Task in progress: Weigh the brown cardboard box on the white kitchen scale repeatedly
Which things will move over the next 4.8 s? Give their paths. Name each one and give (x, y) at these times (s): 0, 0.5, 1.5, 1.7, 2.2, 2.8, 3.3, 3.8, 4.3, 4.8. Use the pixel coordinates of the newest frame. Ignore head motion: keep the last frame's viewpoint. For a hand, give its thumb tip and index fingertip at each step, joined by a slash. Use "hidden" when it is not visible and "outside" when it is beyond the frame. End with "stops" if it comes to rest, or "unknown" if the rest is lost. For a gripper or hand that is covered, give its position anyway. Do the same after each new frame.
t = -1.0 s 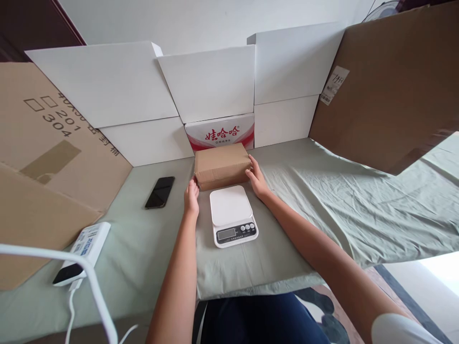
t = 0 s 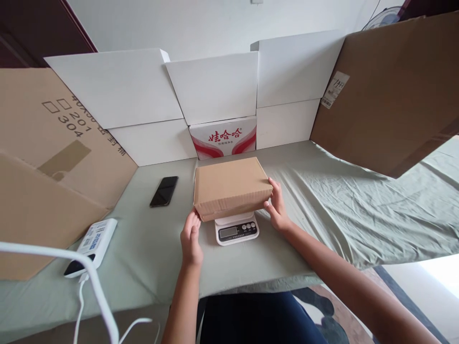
small brown cardboard box: (231, 188) (231, 189) (228, 179) (223, 158) (225, 167) (225, 168) (223, 163) (231, 187) stops
left hand: (194, 223)/(195, 206) (192, 225)/(193, 208) (186, 209)/(191, 195) (190, 179)/(196, 176) (184, 180)/(192, 177) (193, 180)/(199, 177) (193, 184)/(196, 176) (193, 223)/(196, 206) (186, 224)/(189, 205) (190, 222)/(195, 204)
right hand: (265, 201)/(267, 179) (267, 200)/(268, 178) (266, 190)/(265, 168) (252, 167)/(253, 150) (253, 168)/(256, 155) (250, 169)/(249, 156) (250, 174)/(255, 154) (263, 202)/(266, 177) (270, 196)/(273, 173) (268, 197)/(267, 173)

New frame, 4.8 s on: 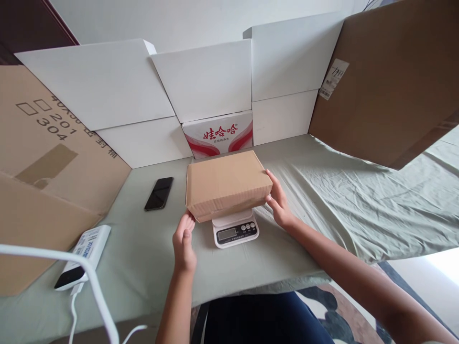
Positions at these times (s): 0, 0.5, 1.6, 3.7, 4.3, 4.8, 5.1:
small brown cardboard box: (227, 185) (220, 163) (223, 162) (220, 165) (216, 163) (228, 188) (230, 188)
left hand: (185, 226)/(191, 207) (194, 180)/(199, 179) (194, 190)/(195, 179) (168, 185)/(180, 181) (180, 188)/(182, 177) (190, 224)/(192, 205) (192, 230)/(193, 209)
right hand: (267, 196)/(266, 171) (244, 167)/(246, 152) (250, 178)/(257, 154) (259, 161)/(258, 154) (249, 178)/(251, 154) (265, 201)/(267, 175) (268, 198)/(268, 175)

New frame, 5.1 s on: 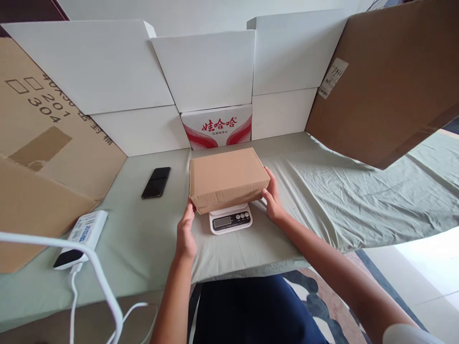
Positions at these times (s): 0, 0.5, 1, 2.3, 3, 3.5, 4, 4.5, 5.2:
small brown cardboard box: (227, 180) (227, 177) (219, 158) (220, 159) (225, 176) (224, 179) (224, 179) (224, 180) (223, 148)
left hand: (190, 216)/(191, 198) (189, 209)/(192, 192) (193, 173)/(196, 166) (194, 175)/(195, 165) (191, 214)/(192, 194) (169, 219)/(162, 196) (178, 216)/(177, 196) (184, 218)/(189, 201) (182, 181)/(187, 167)
right hand: (263, 190)/(265, 169) (263, 184)/(264, 163) (243, 159)/(243, 148) (241, 162)/(241, 150) (257, 189)/(261, 167) (272, 180)/(278, 159) (262, 188)/(260, 167) (261, 187)/(260, 166) (255, 160)/(259, 140)

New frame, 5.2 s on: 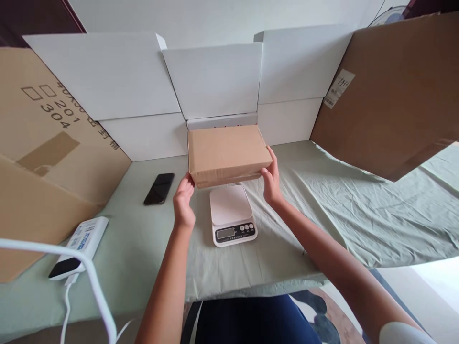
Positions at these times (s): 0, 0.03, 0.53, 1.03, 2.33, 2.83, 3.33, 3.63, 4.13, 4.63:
small brown cardboard box: (228, 156) (227, 153) (225, 165) (225, 165) (235, 185) (231, 189) (232, 189) (232, 188) (226, 164) (225, 166)
left hand: (185, 189)/(191, 174) (186, 184)/(192, 170) (184, 181)/(189, 171) (182, 181)/(188, 171) (195, 227)/(196, 205) (191, 230)/(191, 209) (191, 229)/(192, 208) (194, 227)/(196, 207) (192, 185)/(198, 174) (167, 187)/(176, 175)
right hand: (261, 169)/(265, 149) (258, 167)/(262, 147) (253, 166)/(256, 153) (254, 166)/(253, 155) (269, 204)/(272, 178) (271, 200)/(271, 179) (276, 194)/(271, 178) (272, 197)/(268, 178) (251, 168)/(255, 153) (263, 166)/(269, 153)

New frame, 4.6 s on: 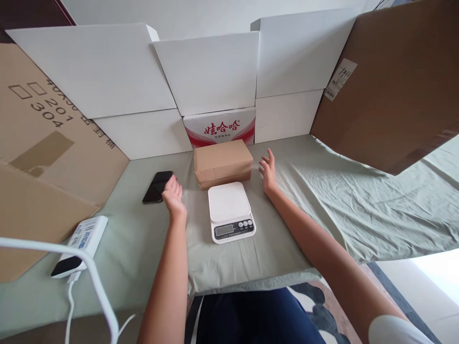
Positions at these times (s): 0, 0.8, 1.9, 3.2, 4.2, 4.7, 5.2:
small brown cardboard box: (223, 163) (223, 163) (227, 183) (224, 158) (218, 161) stops
left hand: (165, 185)/(174, 173) (163, 186)/(173, 173) (182, 224)/(191, 206) (191, 190)/(192, 177) (167, 179)/(176, 170) (178, 179)/(187, 170) (186, 179)/(192, 170)
right hand: (262, 162)/(268, 149) (263, 162)/(262, 152) (262, 202)/(266, 175) (258, 172)/(263, 149) (256, 163)/(258, 150) (252, 164)/(252, 152) (245, 167)/(246, 155)

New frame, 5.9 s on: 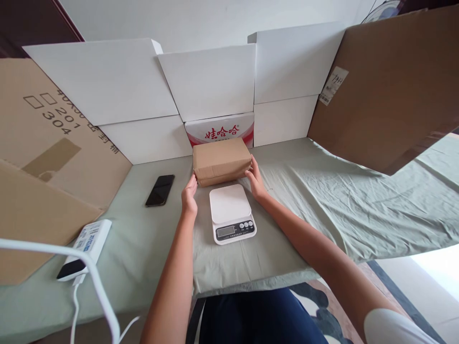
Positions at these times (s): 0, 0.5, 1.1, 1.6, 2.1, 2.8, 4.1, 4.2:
small brown cardboard box: (222, 161) (229, 181) (230, 188) (230, 188) (230, 188) (229, 183) (224, 166) (224, 166)
left hand: (193, 183)/(196, 173) (191, 220)/(194, 201) (190, 231)/(194, 210) (182, 230)/(186, 209) (187, 230)/(194, 211) (186, 223)/(193, 205) (170, 187)/(179, 179) (175, 186)/(186, 177)
right hand: (247, 170)/(251, 154) (261, 197)/(265, 174) (264, 204)/(267, 184) (273, 197)/(274, 178) (271, 198)/(269, 178) (266, 197)/(268, 173) (262, 165)/(269, 154) (255, 168)/(257, 156)

